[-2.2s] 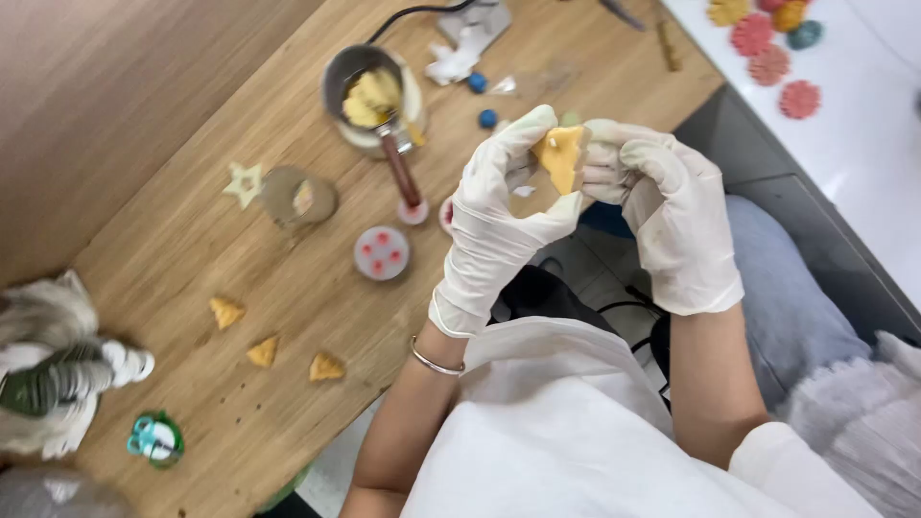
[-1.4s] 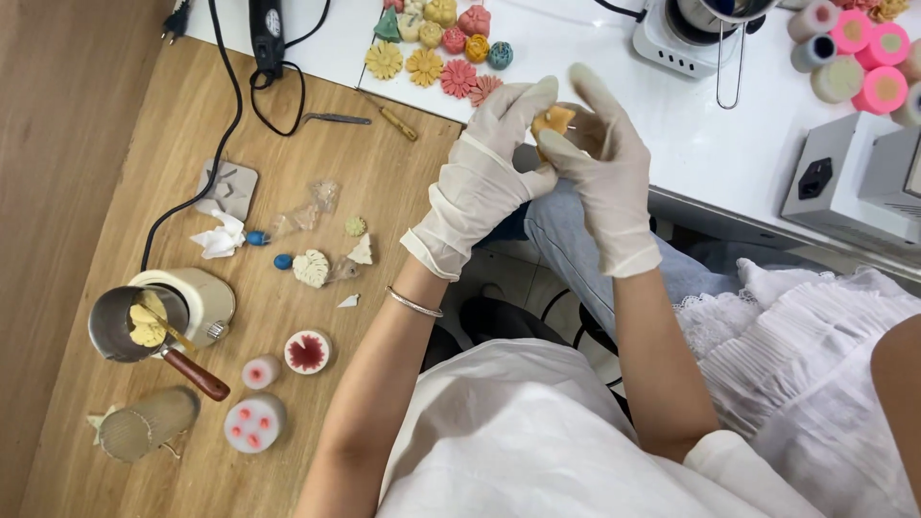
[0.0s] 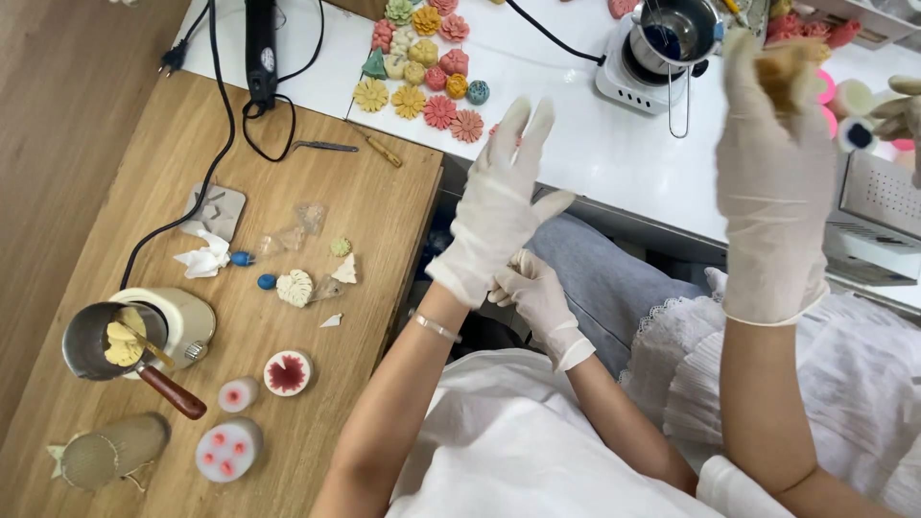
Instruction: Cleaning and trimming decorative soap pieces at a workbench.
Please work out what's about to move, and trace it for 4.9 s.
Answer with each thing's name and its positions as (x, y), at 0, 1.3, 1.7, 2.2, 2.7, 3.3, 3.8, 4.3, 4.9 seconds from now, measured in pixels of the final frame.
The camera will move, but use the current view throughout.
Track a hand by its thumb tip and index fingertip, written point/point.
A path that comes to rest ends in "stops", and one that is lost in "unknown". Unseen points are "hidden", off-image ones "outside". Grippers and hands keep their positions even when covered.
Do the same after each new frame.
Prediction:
left hand: (566, 198)/(545, 104) (325, 415)/(317, 394) (287, 465)/(261, 442) outside outside (194, 510)/outside outside/(207, 512) (229, 503)/(162, 515) (220, 517)/outside
right hand: (501, 267)/(498, 268) (366, 366)/(364, 360) (354, 367)/(338, 357) (359, 384)/(351, 391) (322, 437)/(319, 441) (330, 445)/(324, 445) outside/(200, 491) outside/(163, 502) (223, 516)/(181, 497)

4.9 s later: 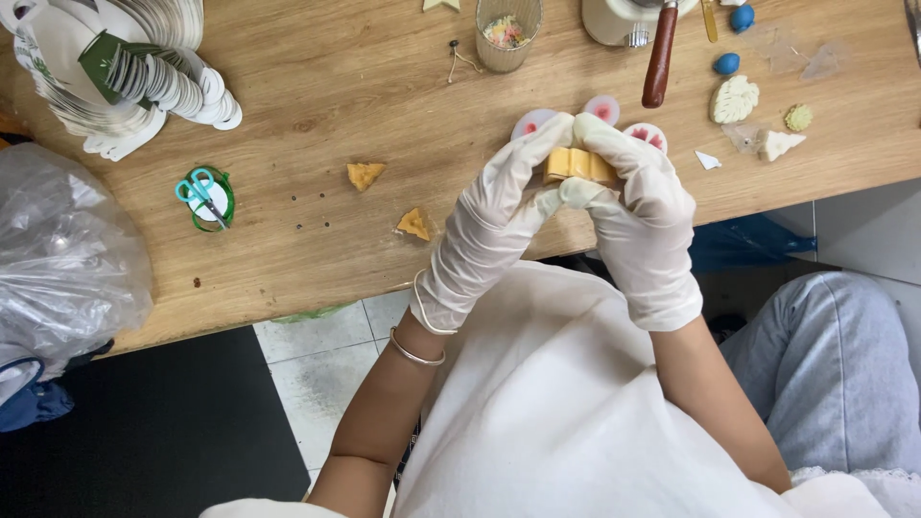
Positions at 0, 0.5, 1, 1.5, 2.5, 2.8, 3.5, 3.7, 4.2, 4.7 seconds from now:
orange tree-shaped soap piece: (578, 165) (587, 186) (584, 194) (586, 176) (609, 163) (605, 163) (584, 154) (583, 162) (611, 155) (608, 165)
left hand: (567, 188)/(563, 123) (572, 198)/(562, 160) (574, 196)/(563, 163) (575, 190)/(550, 142) (576, 180)/(588, 135) (596, 184)/(582, 134) (570, 171)/(574, 123) (558, 170)/(572, 119) (578, 169)/(591, 130) (580, 175)/(587, 130)
right hand: (559, 187)/(587, 134) (577, 170)/(613, 140) (590, 170)/(617, 152) (557, 216)/(644, 104) (553, 188)/(613, 139) (574, 166)/(614, 142) (558, 171)/(607, 114) (560, 174)/(607, 113) (587, 161)/(635, 127) (591, 183)/(648, 120)

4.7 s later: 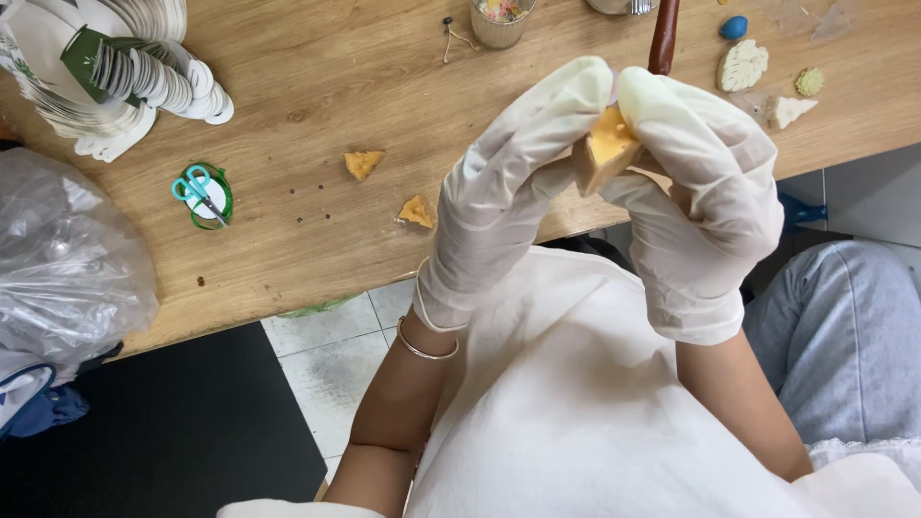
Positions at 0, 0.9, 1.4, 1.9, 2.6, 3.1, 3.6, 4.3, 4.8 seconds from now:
orange tree-shaped soap piece: (607, 148) (591, 123) (561, 117) (461, 151) (439, 97) (440, 114) (432, 82) (423, 83) (416, 103)
left hand: (579, 159)/(584, 112) (574, 142)/(559, 91) (519, 115)/(546, 87) (446, 149)/(442, 97) (355, 229)/(367, 212) (365, 228)/(376, 212) (364, 217)/(371, 201) (378, 221)/(387, 207) (375, 200)/(340, 163)
right hand: (590, 168)/(648, 99) (628, 116)/(609, 105) (585, 125)/(590, 100) (470, 179)/(456, 121) (451, 116)/(435, 96) (450, 122)/(446, 108) (432, 109)/(422, 69) (432, 132)/(423, 46) (398, 108)/(407, 61)

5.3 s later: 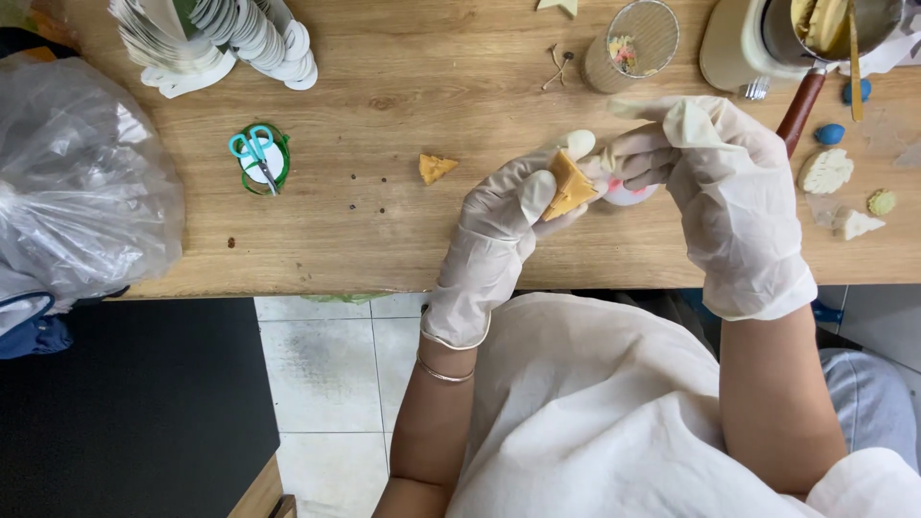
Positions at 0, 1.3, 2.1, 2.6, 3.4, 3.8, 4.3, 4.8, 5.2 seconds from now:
orange tree-shaped soap piece: (567, 187) (539, 58) (628, 138) (647, 147) (752, 158) (732, 147) (678, 154) (686, 158) (694, 160)
left hand: (540, 184)/(561, 156) (549, 75)/(538, 23) (641, 168)/(631, 81) (606, 167)/(638, 85) (708, 177)/(731, 125) (696, 180)/(699, 95) (624, 168)/(661, 113) (663, 165)/(688, 123) (665, 164)/(689, 121)
right hand: (687, 121)/(655, 120) (692, 194)/(672, 200) (642, 154)/(666, 93) (661, 147)/(692, 91) (731, 173)/(820, 114) (730, 162)/(791, 84) (645, 175)/(706, 110) (662, 166)/(706, 107) (667, 152)/(724, 125)

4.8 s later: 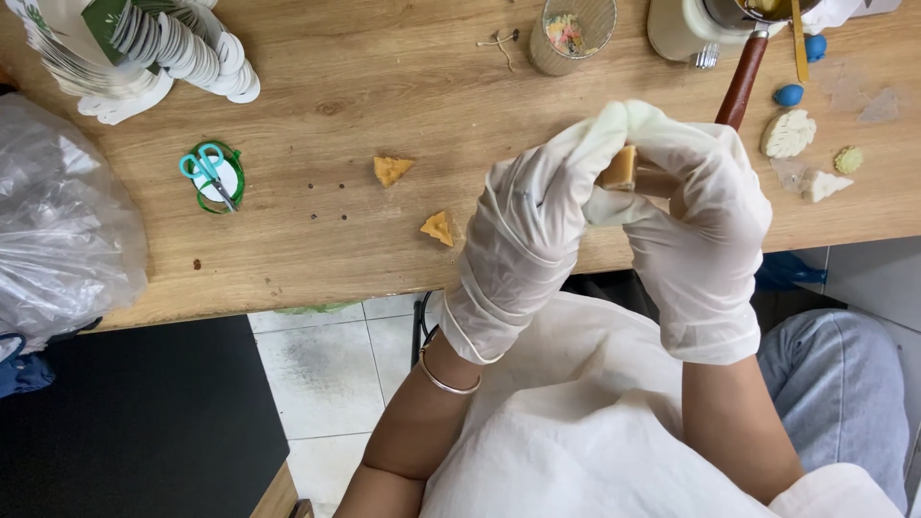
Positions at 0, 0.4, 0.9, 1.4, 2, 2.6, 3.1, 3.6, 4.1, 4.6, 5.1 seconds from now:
orange tree-shaped soap piece: (620, 168) (629, 170) (626, 166) (580, 154) (604, 171) (532, 140) (495, 105) hidden hidden hidden (499, 126)
left hand: (601, 175)/(614, 135) (602, 175)/(615, 132) (631, 183)/(621, 129) (577, 185)/(555, 125) (592, 202)/(569, 140) (539, 161)/(520, 152) (418, 223)/(420, 205) (426, 268)/(422, 253) (435, 259)/(428, 243) (448, 263)/(439, 244) (465, 217)/(448, 178)
right hand: (597, 178)/(629, 119) (602, 163)/(649, 135) (612, 145)/(651, 151) (576, 173)/(608, 122) (584, 190)/(629, 153) (523, 184)/(561, 82) (474, 133)/(488, 85) (450, 131)/(452, 72) (470, 132)/(486, 142) (479, 158)/(473, 117) (531, 114)/(506, 93)

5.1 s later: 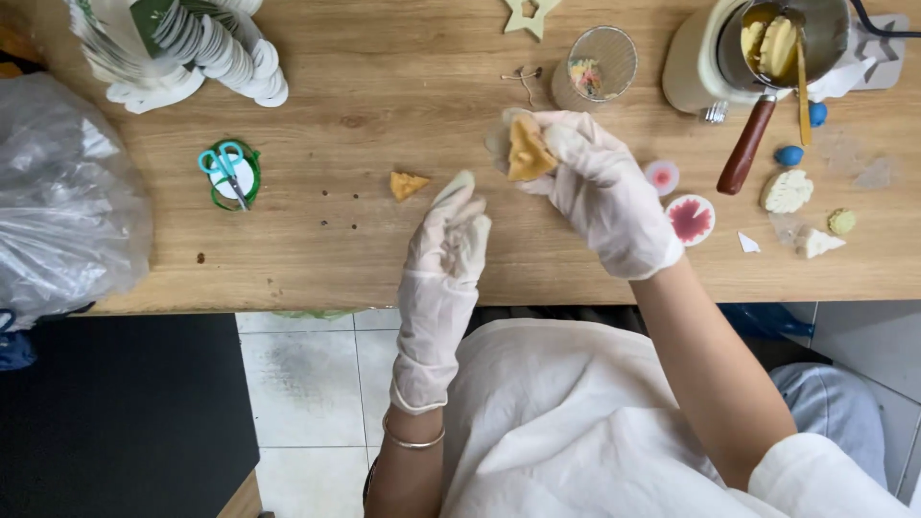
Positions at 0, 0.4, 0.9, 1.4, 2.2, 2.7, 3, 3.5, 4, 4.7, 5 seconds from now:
orange tree-shaped soap piece: (527, 150) (595, 167) (635, 199) (640, 231) (614, 209) (623, 203) (623, 200) (626, 199) (627, 200) (574, 168) (589, 192)
left hand: (486, 231)/(473, 193) (583, 212)/(556, 148) (618, 228)/(612, 158) (627, 236)/(620, 184) (602, 222)/(595, 170) (604, 219)/(588, 164) (605, 217)/(591, 165) (605, 215)/(589, 178) (603, 218)/(576, 187) (569, 198)/(545, 160) (587, 228)/(573, 187)
right hand: (559, 141)/(536, 121) (646, 167)/(588, 132) (680, 194)/(653, 178) (655, 177)/(645, 172) (644, 203)/(612, 195) (653, 201)/(611, 200) (652, 194)/(615, 190) (657, 194)/(618, 187) (648, 190)/(614, 191) (653, 169)/(616, 144) (612, 196)/(588, 144)

